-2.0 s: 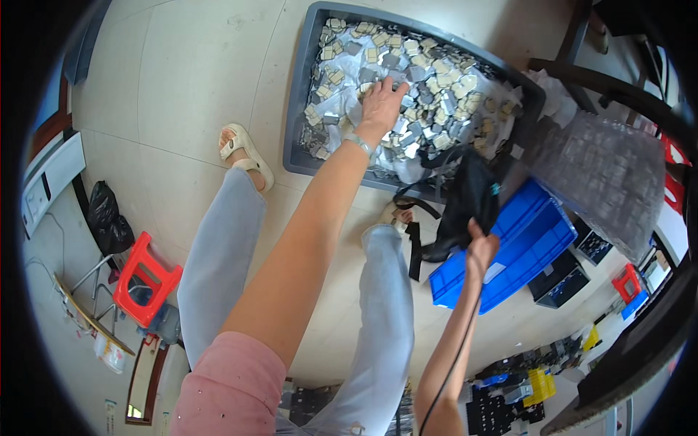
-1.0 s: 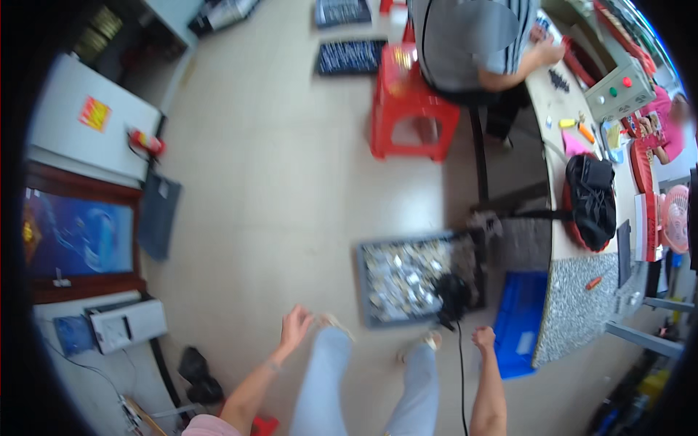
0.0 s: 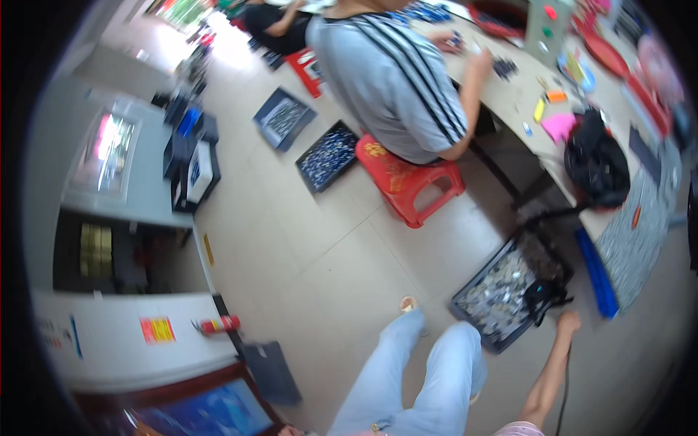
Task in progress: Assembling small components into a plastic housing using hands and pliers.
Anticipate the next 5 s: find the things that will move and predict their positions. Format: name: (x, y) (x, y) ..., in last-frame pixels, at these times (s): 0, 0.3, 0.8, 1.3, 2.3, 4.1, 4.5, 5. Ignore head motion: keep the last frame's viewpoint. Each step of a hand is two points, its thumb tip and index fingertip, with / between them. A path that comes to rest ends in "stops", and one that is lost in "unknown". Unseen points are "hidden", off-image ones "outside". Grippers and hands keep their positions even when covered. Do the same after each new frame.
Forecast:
black pouch with strap and cable: (544, 298) (549, 291) (545, 295) (541, 331) (630, 272) (647, 218) stops
small grey square housing: hidden hidden hidden hidden hidden (542, 100) (546, 102) (547, 123)
right hand: (567, 316)/(569, 315) (539, 306)/(544, 303) (540, 288)/(545, 299) (549, 335)/(546, 335) (646, 265)/(645, 265) outside outside (566, 102)/(563, 104)

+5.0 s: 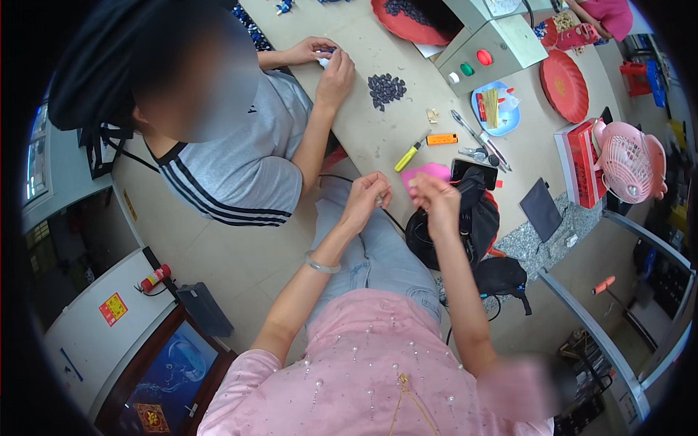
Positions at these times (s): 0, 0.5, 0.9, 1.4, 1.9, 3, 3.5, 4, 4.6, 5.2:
small beige plastic housing: (413, 189) (383, 164) (385, 160) stops
yellow-handled screwdriver: (410, 155) (410, 155) (421, 161) (404, 183) (403, 179) (403, 159) (402, 158) (402, 160) (410, 172) (410, 168)
left hand: (388, 184)/(393, 184) (382, 167)/(379, 164) (383, 164)/(378, 157) (388, 161)/(385, 159) stops
right hand: (421, 176)/(419, 173) (405, 161)/(413, 161) (414, 168)/(421, 165) (404, 185)/(406, 172) (403, 182)/(405, 170) (414, 161)/(411, 159) (413, 159)/(411, 158) (408, 166)/(409, 162) (405, 171)/(408, 168) (403, 168)/(410, 166)

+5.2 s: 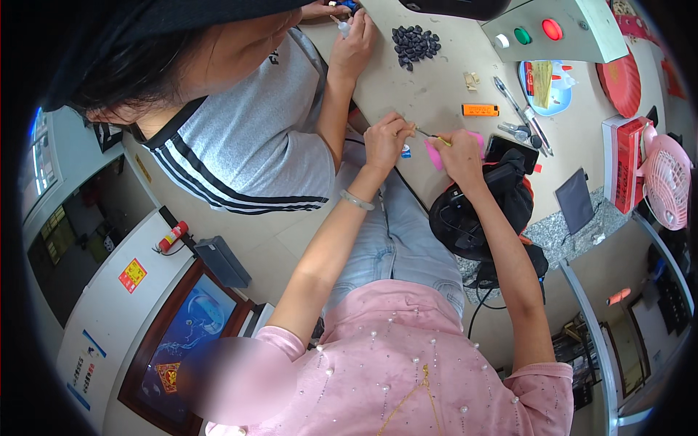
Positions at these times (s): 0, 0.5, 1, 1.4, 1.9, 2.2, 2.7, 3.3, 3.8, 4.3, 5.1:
yellow-handled screwdriver: (441, 141) (429, 153) (435, 165) (440, 151) (434, 155) (440, 151) (442, 143) (446, 141) (440, 147) (455, 146) (446, 151)
right hand: (432, 140)/(440, 137) (421, 148)/(428, 151) (421, 149)/(427, 154) (425, 143)/(432, 149) (418, 152)/(426, 152) (427, 150)/(435, 148) (425, 145)/(431, 150) (427, 146)/(433, 150) (420, 151)/(425, 154) (432, 146)/(437, 147) (426, 155)/(433, 150)

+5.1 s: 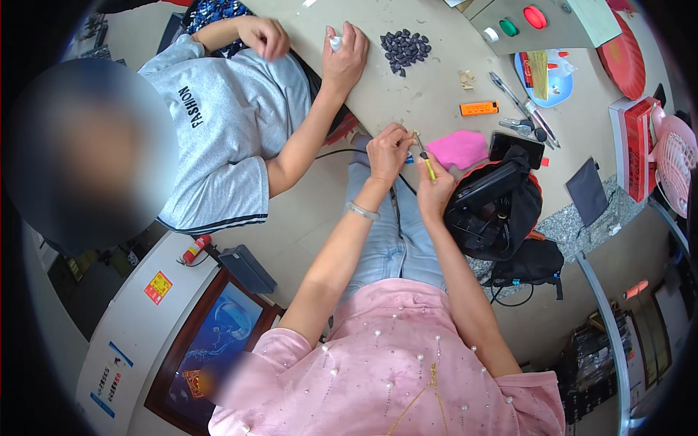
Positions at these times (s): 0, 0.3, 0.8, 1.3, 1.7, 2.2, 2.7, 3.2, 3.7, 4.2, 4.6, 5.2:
small grey square housing: hidden hidden hidden (394, 151) (412, 134) (405, 139) (388, 150) (393, 156) (386, 157) (382, 157) (376, 153) (359, 189)
small beige plastic housing: (413, 134) (414, 133) (416, 133) (418, 138) (429, 129) (425, 124) (415, 132) (414, 145) (408, 145) (407, 141) (401, 134) (385, 168)
yellow-handled screwdriver: (428, 163) (443, 166) (426, 155) (422, 123) (417, 136) (417, 136) (417, 136) (417, 136) (417, 136) (422, 116) (428, 148) (402, 282)
left hand: (415, 136)/(407, 139) (415, 136)/(411, 132) (417, 135)/(415, 129) (419, 140)/(413, 137) (428, 134)/(422, 127) (426, 130)/(416, 127) (417, 141)/(409, 128) (415, 149)/(409, 136) (406, 153)/(402, 143) (407, 146)/(406, 138) (402, 139)/(401, 133) (383, 174)/(383, 164)
right hand: (423, 160)/(431, 154) (443, 163)/(449, 156) (439, 150)/(444, 140) (442, 119)/(448, 108) (487, 87)/(491, 80) (475, 71)/(480, 67) (428, 130)/(423, 123) (425, 138)/(422, 131) (418, 141)/(419, 141) (440, 101)/(446, 95) (432, 115)/(441, 112) (436, 186)/(416, 186)

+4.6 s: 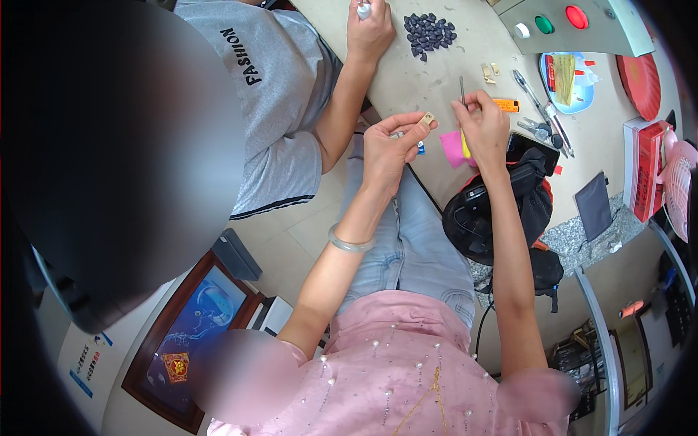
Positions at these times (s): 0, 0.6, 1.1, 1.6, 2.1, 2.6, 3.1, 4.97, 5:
small grey square housing: (398, 135) (376, 171) (396, 246) (402, 254) (366, 236) (357, 242) (359, 236) (373, 229) (373, 229)
small beige plastic housing: (428, 119) (408, 152) (448, 225) (454, 233) (407, 204) (390, 209) (388, 206) (416, 202) (416, 202)
yellow-handled screwdriver: (465, 131) (462, 266) outside outside outside outside outside outside outside
left hand: (428, 124)/(426, 118) (406, 157)/(405, 147) (445, 239)/(446, 214) (452, 249)/(453, 230) (407, 217)/(410, 203) (400, 224)/(393, 213) (394, 212)/(388, 209) (420, 211)/(414, 199) (420, 211)/(414, 200)
right hand: (457, 107)/(466, 105) (463, 175)/(441, 173) (488, 273)/(470, 259) (483, 288)/(469, 268) (458, 275)/(432, 264) (440, 261)/(426, 247) (429, 257)/(422, 247) (463, 271)/(474, 251) (464, 271)/(474, 250)

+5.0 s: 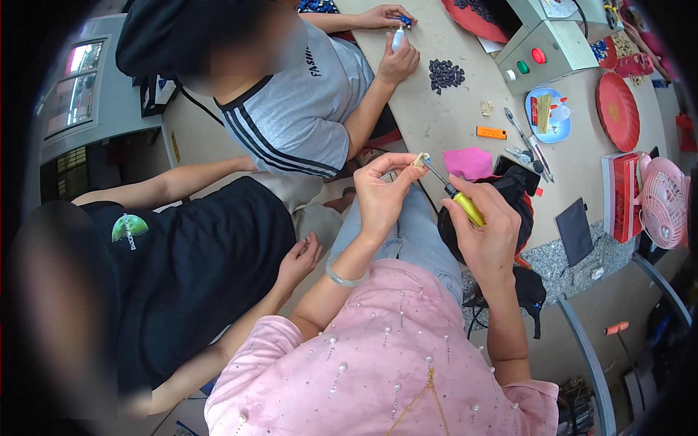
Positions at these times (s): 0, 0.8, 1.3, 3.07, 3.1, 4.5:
small beige plastic housing: (421, 160) (437, 147) (439, 135) hidden hidden (440, 139)
yellow-handled screwdriver: (460, 202) (459, 170) (501, 152) hidden hidden (446, 146)
left hand: (423, 166)/(420, 160) (434, 149)/(433, 147) (435, 141)/(428, 138) (430, 146)/(423, 147) (431, 146)/(425, 146) (441, 141)/(437, 143)
right hand: (453, 203)/(459, 181) (452, 171)/(460, 157) (494, 146)/(501, 140) (430, 145)/(433, 144) (431, 143)/(435, 144) (442, 150)/(448, 146)

